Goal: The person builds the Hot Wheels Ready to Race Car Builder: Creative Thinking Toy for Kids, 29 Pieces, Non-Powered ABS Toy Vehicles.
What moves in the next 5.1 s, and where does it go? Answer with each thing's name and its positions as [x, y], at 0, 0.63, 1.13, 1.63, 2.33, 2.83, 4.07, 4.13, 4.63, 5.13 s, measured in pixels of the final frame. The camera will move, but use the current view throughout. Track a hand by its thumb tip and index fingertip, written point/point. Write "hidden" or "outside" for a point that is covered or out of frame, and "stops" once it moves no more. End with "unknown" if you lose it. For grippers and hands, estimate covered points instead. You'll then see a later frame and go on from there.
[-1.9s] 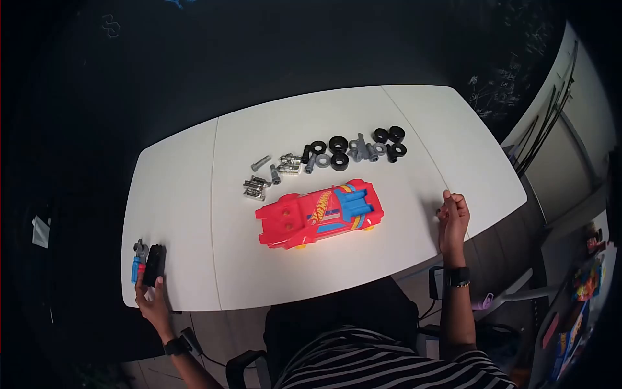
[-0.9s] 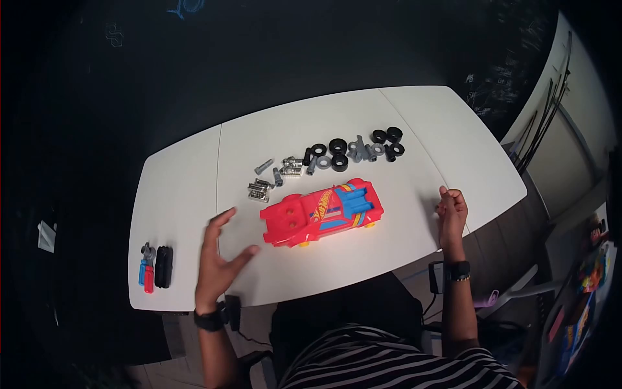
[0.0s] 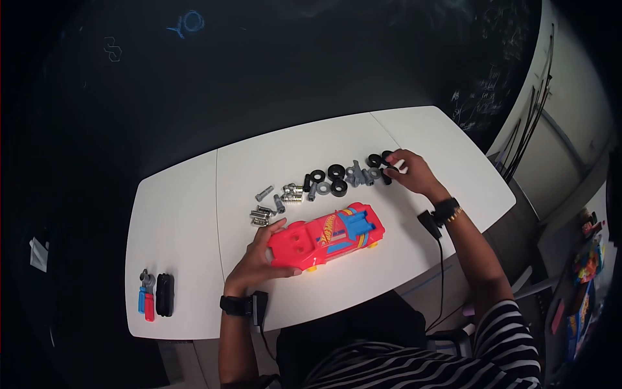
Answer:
red toy car body: [325, 237] [322, 236] [325, 232] [321, 228] stops
black toy tire: [374, 160] [373, 148] [371, 218] [366, 218] [366, 216] stops
gray wheel rim ring: [374, 173] [374, 173] [374, 173] [374, 173] [375, 160] [367, 213] stops
gray plastic bolt: [368, 177] [368, 177] [368, 177] [368, 177] [368, 177] [368, 177] [367, 178] [367, 178] [381, 207] [366, 212]
left hand: [300, 271]/[282, 218] [289, 258]/[282, 223] [277, 242]/[283, 229] [275, 237]/[282, 229] [274, 233]/[281, 229] stops
right hand: [388, 165]/[391, 158] [380, 160]/[371, 144] [377, 230]/[372, 206] [371, 232]/[366, 206] [378, 169]/[371, 150] [370, 223]/[363, 201] [369, 186]/[368, 179] [370, 186]/[369, 180] [392, 209]/[383, 197] [366, 207]/[371, 200]

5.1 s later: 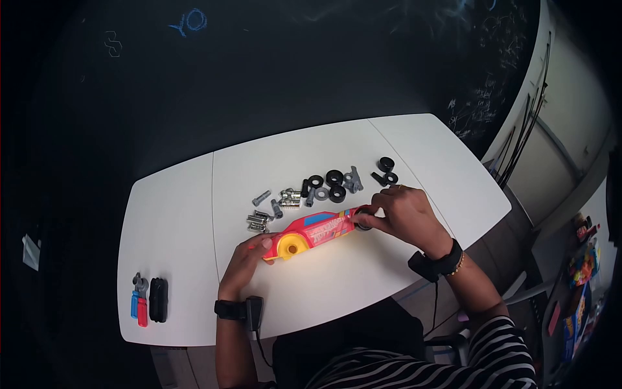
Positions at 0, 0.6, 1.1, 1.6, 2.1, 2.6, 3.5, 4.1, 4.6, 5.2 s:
black toy tire: [386, 164] [386, 164] [386, 164] [386, 164] [386, 164] [386, 164] [386, 164] [386, 164] [348, 169] [298, 246]
gray wheel rim ring: [363, 222] [364, 221] [361, 212] stops
left hand: [269, 235]/[279, 236] [270, 235]/[279, 235] [269, 233]/[278, 233] [281, 244]/[277, 227] [282, 245]/[278, 228] [279, 244]/[277, 228] stops
right hand: [367, 214]/[372, 207] [378, 212]/[376, 205] [368, 209]/[364, 203] [372, 204]/[378, 198] [371, 207]/[375, 198] [370, 213]/[370, 203] [369, 222]/[365, 212] [384, 141]/[391, 151] [344, 184]/[343, 154] [314, 250]/[307, 225]

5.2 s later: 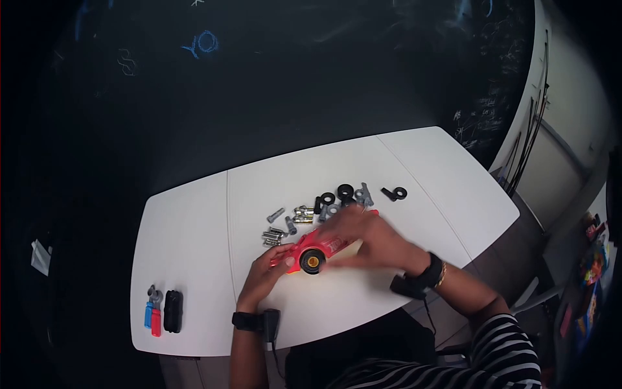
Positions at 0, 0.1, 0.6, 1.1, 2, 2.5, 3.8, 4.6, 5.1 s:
black wheel rim ring: [399, 194] [401, 192] [409, 187] [311, 264] stops
black plastic bolt: [389, 194] [389, 194] [389, 194] [389, 194] [370, 188] [311, 264] stops
right hand: [328, 263]/[322, 240] [366, 187]/[360, 181] [407, 197]/[402, 183] [320, 276]/[305, 255] [376, 192]/[377, 181] [319, 272]/[310, 261] [309, 267]/[308, 247] [312, 259]/[316, 246] [311, 264]/[313, 251]

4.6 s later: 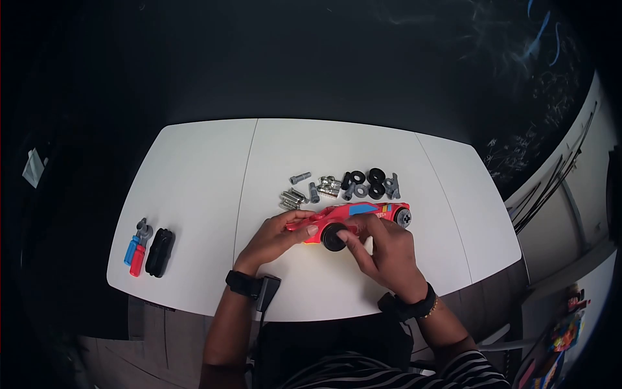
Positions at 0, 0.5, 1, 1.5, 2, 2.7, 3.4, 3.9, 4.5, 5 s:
red toy car body: [352, 215] [353, 215] [353, 216] [352, 221] [378, 189] [354, 214] [330, 220] stops
black toy tire: [402, 217] [402, 218] [399, 218] [403, 219] [366, 251] [325, 259] [290, 252] [287, 245] stops
black toy tire: [334, 237] [333, 236] [330, 237] [332, 239] [406, 229] [392, 222] [358, 230] [354, 226] stops
black toy tire: [376, 176] [376, 176] [376, 176] [376, 176] hidden hidden [384, 174] [389, 178] [357, 215] [359, 215]
black wheel rim ring: [334, 238] [334, 237] [331, 238] [333, 241] [420, 231] hidden hidden hidden hidden hidden
left hand: [315, 226]/[314, 215] [312, 225]/[314, 215] [313, 224]/[313, 215] [314, 227]/[313, 214] [265, 197]/[302, 191] [298, 220]/[316, 219] [296, 238]/[294, 214] [294, 232]/[294, 211] [291, 227]/[294, 210] [287, 230]/[294, 210]
right hand: [343, 235]/[352, 221] [342, 239]/[349, 225] [341, 247]/[338, 232] [344, 242]/[329, 215] [373, 235]/[400, 176] [386, 234]/[393, 183] [383, 171]/[388, 161] [389, 187]/[386, 164] [378, 193]/[378, 175] [360, 176]/[362, 167]

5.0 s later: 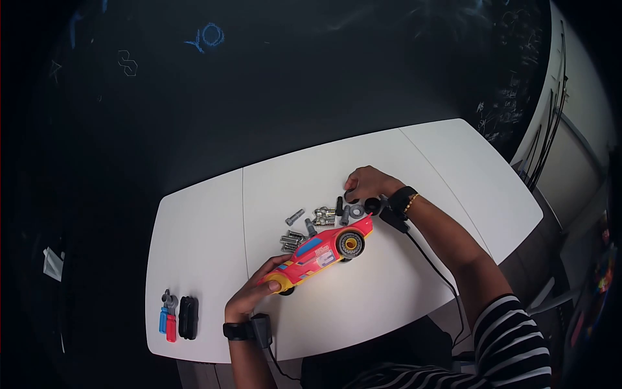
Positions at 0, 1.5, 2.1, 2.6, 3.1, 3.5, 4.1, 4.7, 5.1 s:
black wheel rim ring: [352, 196] [353, 243] [351, 240] [351, 240] [351, 242] [352, 244] [356, 248] stops
black plastic bolt: [339, 206] [339, 206] [361, 214] [354, 240] [352, 243] [354, 244] [357, 248] stops
right hand: [349, 198]/[350, 187] [347, 197]/[332, 199] [360, 225]/[354, 208] [358, 246]/[339, 225] [364, 235]/[356, 226] [350, 251]/[336, 231] [352, 247]/[345, 219] [352, 254]/[342, 230] [356, 255]/[345, 236]

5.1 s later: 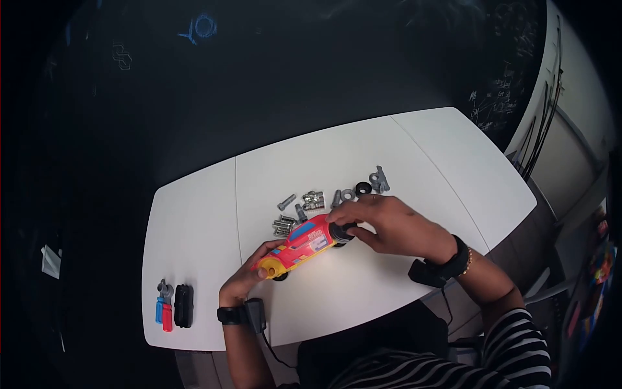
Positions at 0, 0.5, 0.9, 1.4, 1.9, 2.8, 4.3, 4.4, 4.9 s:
red toy car body: [305, 243] [307, 244] [312, 243] [319, 241] [318, 235] [316, 245] [314, 241] stops
black toy tire: [363, 190] [363, 190] [364, 189] [287, 267] [275, 274] [283, 280] [280, 273] stops
gray wheel rim ring: [348, 194] [348, 194] [348, 194] [348, 194] [348, 194] [348, 196] [279, 276] stops
gray plastic bolt: [336, 198] [336, 198] [336, 198] [336, 198] [336, 198] [336, 198] [336, 198] [336, 198] [348, 167]
right hand: [345, 235]/[333, 216] [349, 235]/[339, 216] [371, 200]/[359, 179] [297, 281]/[273, 257] [282, 285]/[260, 268] [351, 202]/[343, 183] [354, 192]/[338, 186] [356, 205]/[337, 197] [347, 172]/[337, 159]

